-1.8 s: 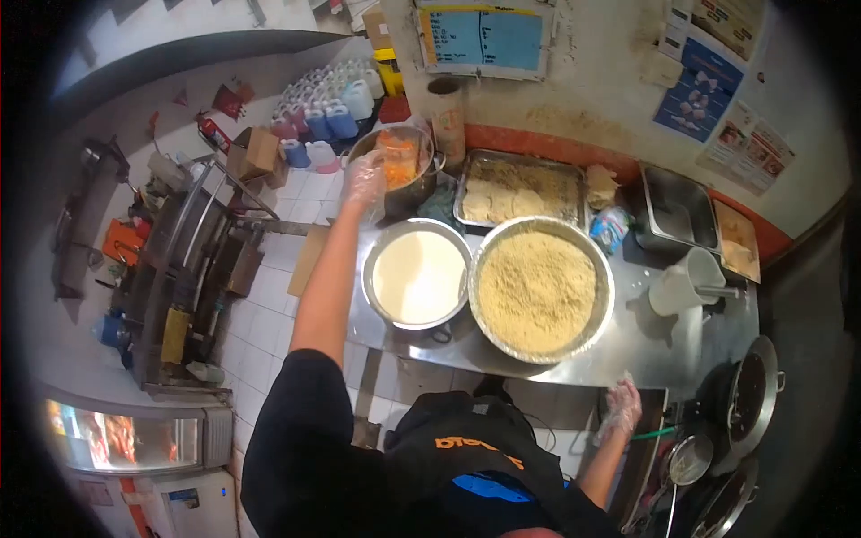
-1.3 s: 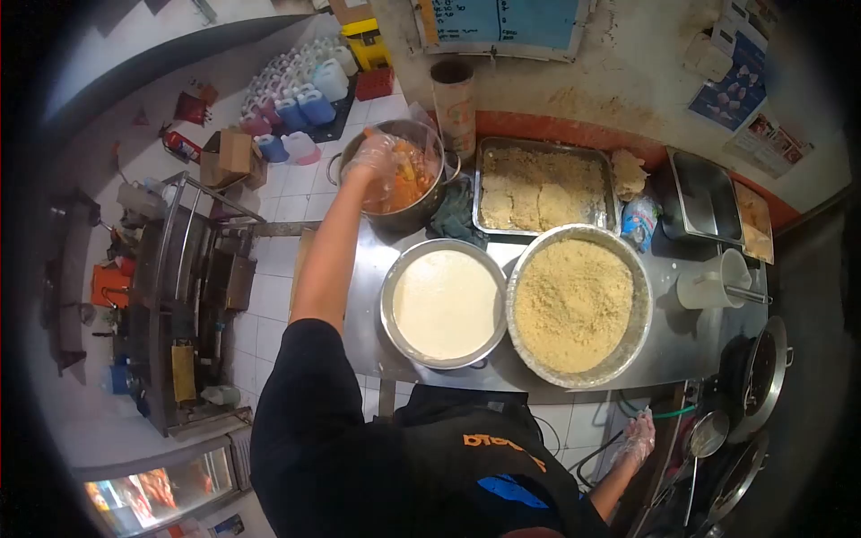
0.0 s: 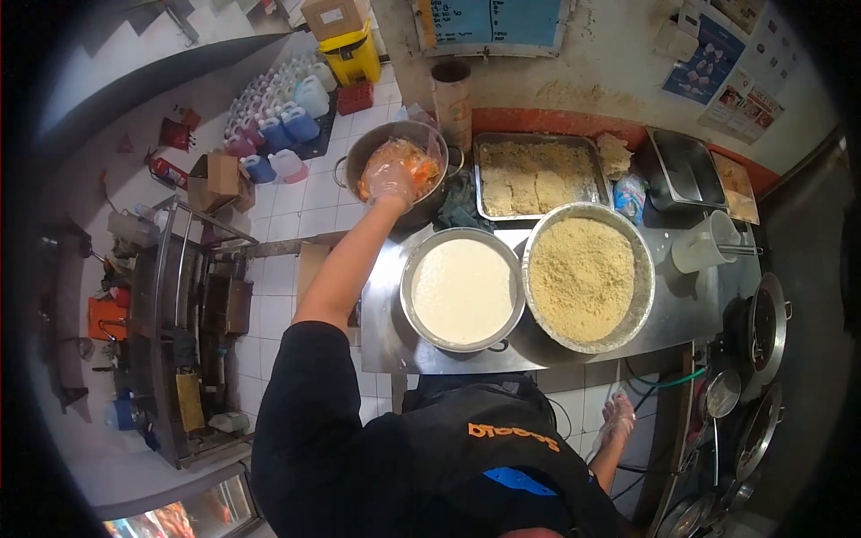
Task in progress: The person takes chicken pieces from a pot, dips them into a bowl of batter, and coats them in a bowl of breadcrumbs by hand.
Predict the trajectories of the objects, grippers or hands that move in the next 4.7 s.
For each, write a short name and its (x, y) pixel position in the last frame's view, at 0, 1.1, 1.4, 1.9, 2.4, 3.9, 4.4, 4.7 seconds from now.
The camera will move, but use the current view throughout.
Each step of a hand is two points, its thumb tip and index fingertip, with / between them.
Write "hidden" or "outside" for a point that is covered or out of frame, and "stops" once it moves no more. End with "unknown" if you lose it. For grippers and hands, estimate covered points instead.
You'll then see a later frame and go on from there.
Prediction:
marinated chicken piece: hidden (406, 176) (467, 261) (460, 297) (482, 300) (444, 301) (474, 282) (472, 282)
left hand: (407, 180)/(401, 180) (395, 184)/(398, 172) (465, 276)/(459, 263) (433, 293)/(446, 281) (476, 317)/(469, 294) (356, 303)/(353, 297) (350, 305)/(347, 301) (346, 308)/(342, 304)
right hand: (618, 399)/(620, 394) (596, 296)/(595, 280) (472, 281)/(477, 263) (480, 293)/(475, 279) (487, 292)/(486, 285) (455, 296)/(466, 291) (476, 271)/(482, 272) (469, 279)/(474, 274)

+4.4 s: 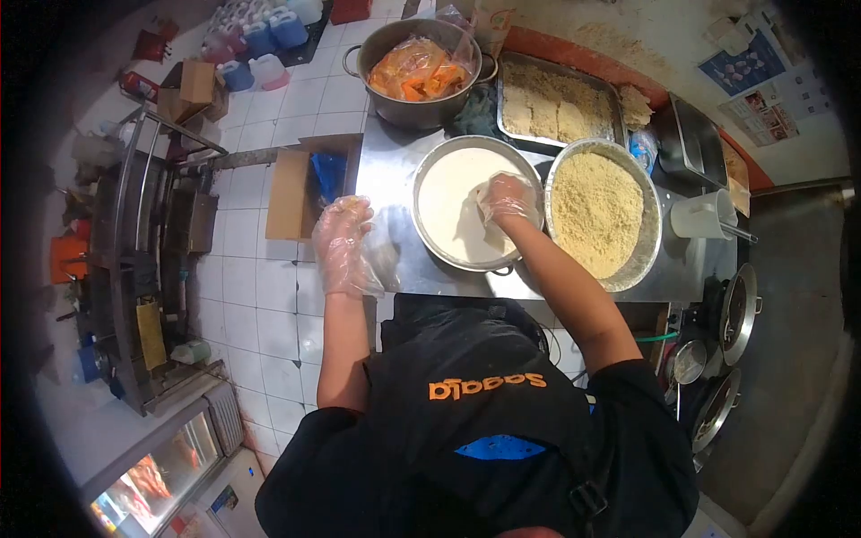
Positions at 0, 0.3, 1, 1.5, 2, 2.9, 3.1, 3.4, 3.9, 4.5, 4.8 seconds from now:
marinated chicken piece: (483, 199) (487, 198) (503, 154) (485, 195) (561, 175) (609, 206) (609, 206) hidden hidden hidden hidden
left hand: (358, 205)/(354, 200) (350, 209)/(346, 204) (352, 207)/(347, 202) (351, 208)/(347, 203) (400, 200)/(397, 197) (614, 235)/(613, 238) (612, 231)/(614, 234) (592, 232)/(589, 230) (578, 230)/(578, 215) (597, 223)/(600, 199) (597, 229)/(604, 207)
right hand: (489, 187)/(494, 189) (487, 193)/(491, 189) (515, 157)/(529, 153) (497, 191)/(503, 186) (587, 167)/(582, 167) (588, 245)/(592, 245) (601, 237)/(598, 244) (615, 237)/(612, 235) (621, 237)/(621, 213) (598, 230)/(598, 202) (602, 231)/(599, 212)

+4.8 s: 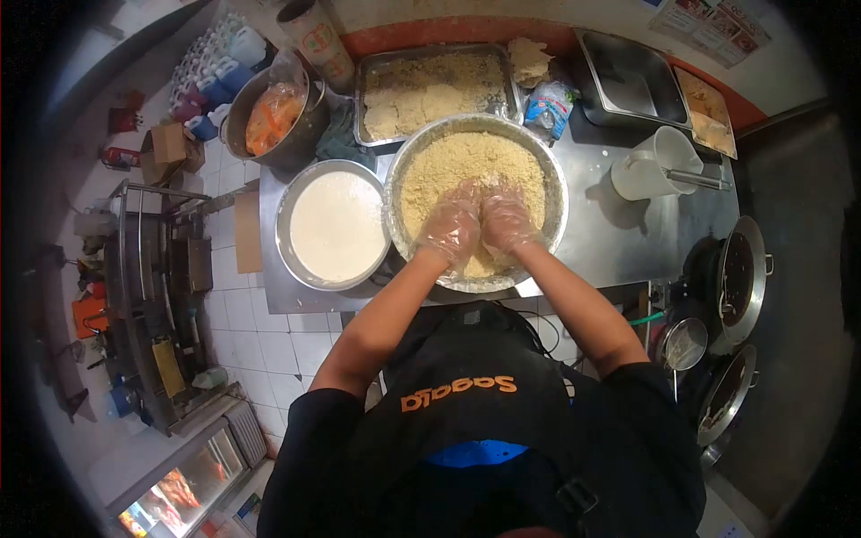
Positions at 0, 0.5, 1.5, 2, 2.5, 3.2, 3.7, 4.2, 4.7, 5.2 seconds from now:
marinated chicken piece: hidden hidden (459, 216) hidden hidden hidden hidden hidden (494, 193) (464, 103)
left hand: (469, 221)/(475, 192) (452, 229)/(453, 206) (413, 224)/(402, 185) (468, 242)/(468, 243) (450, 227)/(444, 209) (482, 237)/(487, 218) (484, 241)/(483, 213) (442, 247)/(456, 196) (426, 254)/(434, 200) (400, 276)/(412, 221)
right hand: (484, 220)/(485, 197) (476, 221)/(467, 191) (480, 193)/(486, 188) (478, 247)/(483, 241) (472, 222)/(470, 212) (496, 212)/(488, 184) (498, 201)/(497, 188) (496, 187)/(501, 182) (489, 191)/(493, 171) (472, 95)/(480, 77)

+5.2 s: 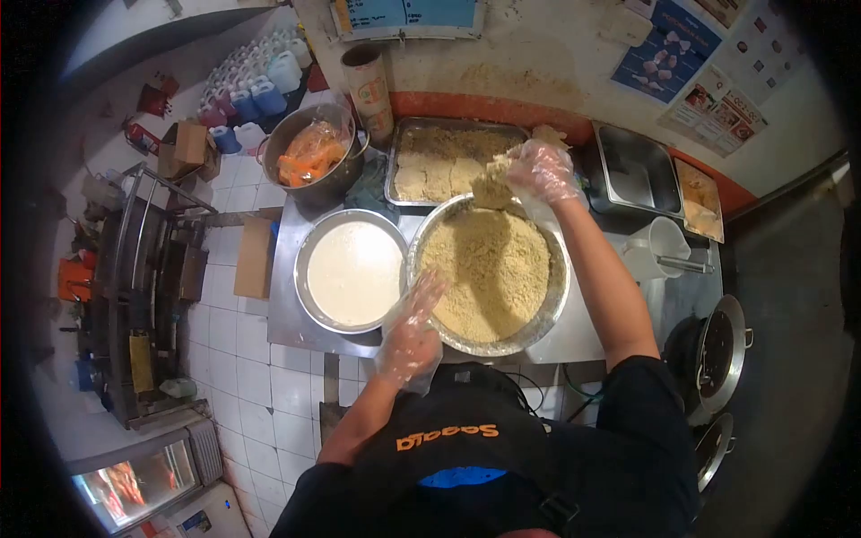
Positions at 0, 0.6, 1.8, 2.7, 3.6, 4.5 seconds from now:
marinated chicken piece: hidden hidden hidden hidden (329, 242) (350, 277)
left hand: (423, 328)/(445, 282) (342, 329)/(348, 282) (324, 162)/(324, 162) (319, 136)/(314, 139) (312, 246)/(320, 228) (340, 289)/(350, 275)
right hand: (506, 178)/(514, 162) (496, 187)/(502, 185) (522, 289)/(530, 268) (501, 349)/(516, 330) (352, 264)/(359, 247) (353, 280)/(360, 267)

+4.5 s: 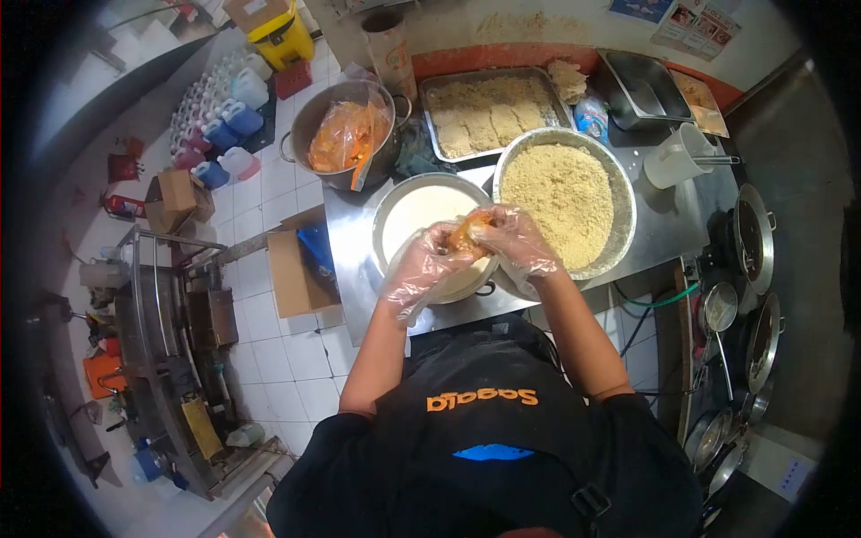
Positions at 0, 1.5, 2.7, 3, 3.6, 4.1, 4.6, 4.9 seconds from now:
marinated chicken piece: (470, 233) (465, 223) (428, 251) (423, 250) (438, 236) (422, 225) (421, 224) (436, 224)
left hand: (467, 246)/(466, 231) (454, 231)/(454, 214) (322, 284)/(316, 273) (312, 280)/(306, 270) (316, 285)/(309, 275) (322, 281)/(315, 271) (325, 279)/(320, 269) (331, 282)/(325, 271)
right hand: (476, 234)/(472, 220) (491, 220)/(489, 212) (428, 251)/(435, 243) (429, 234)/(436, 230) (433, 224)/(439, 218) (419, 213)/(431, 209) (413, 211)/(427, 207) (436, 209)/(443, 202)

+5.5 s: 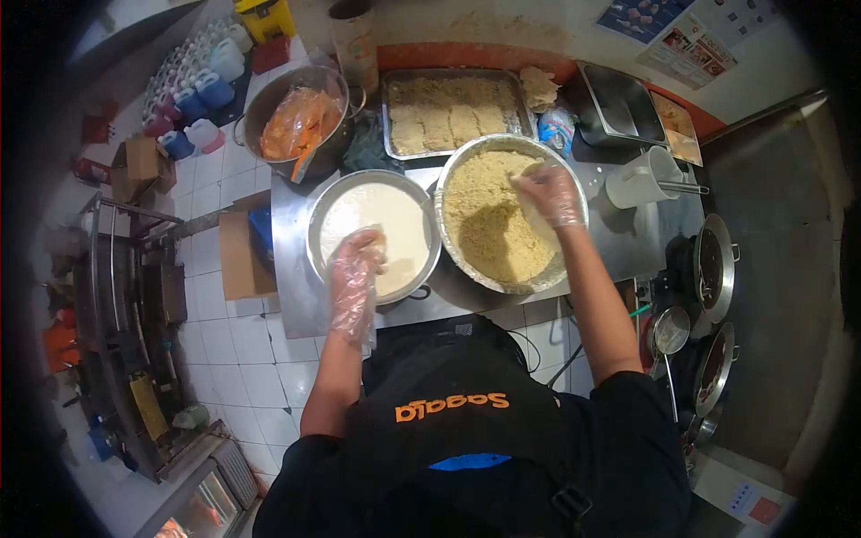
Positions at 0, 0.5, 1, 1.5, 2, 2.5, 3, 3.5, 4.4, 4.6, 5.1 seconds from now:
marinated chicken piece: (526, 192) (489, 222) hidden hidden hidden hidden hidden (542, 214) hidden hidden (526, 194)
left hand: (377, 252)/(375, 235) (495, 240)/(501, 243) (479, 239)/(479, 233) (477, 248)/(475, 239) (491, 242)/(488, 213) (488, 236)/(482, 212) (480, 237)/(481, 197) (478, 237)/(482, 202) (504, 224)/(499, 204) (496, 241)/(492, 237) (501, 226)/(501, 197)
right hand: (515, 182)/(525, 188) (513, 238)/(524, 242) (540, 221)/(531, 230) (522, 232)/(516, 225) (496, 229)/(489, 208) (507, 234)/(502, 212) (496, 221)/(503, 215) (541, 191)/(551, 184) (541, 214)/(534, 218) (508, 233)/(503, 232) (536, 180)/(527, 174)

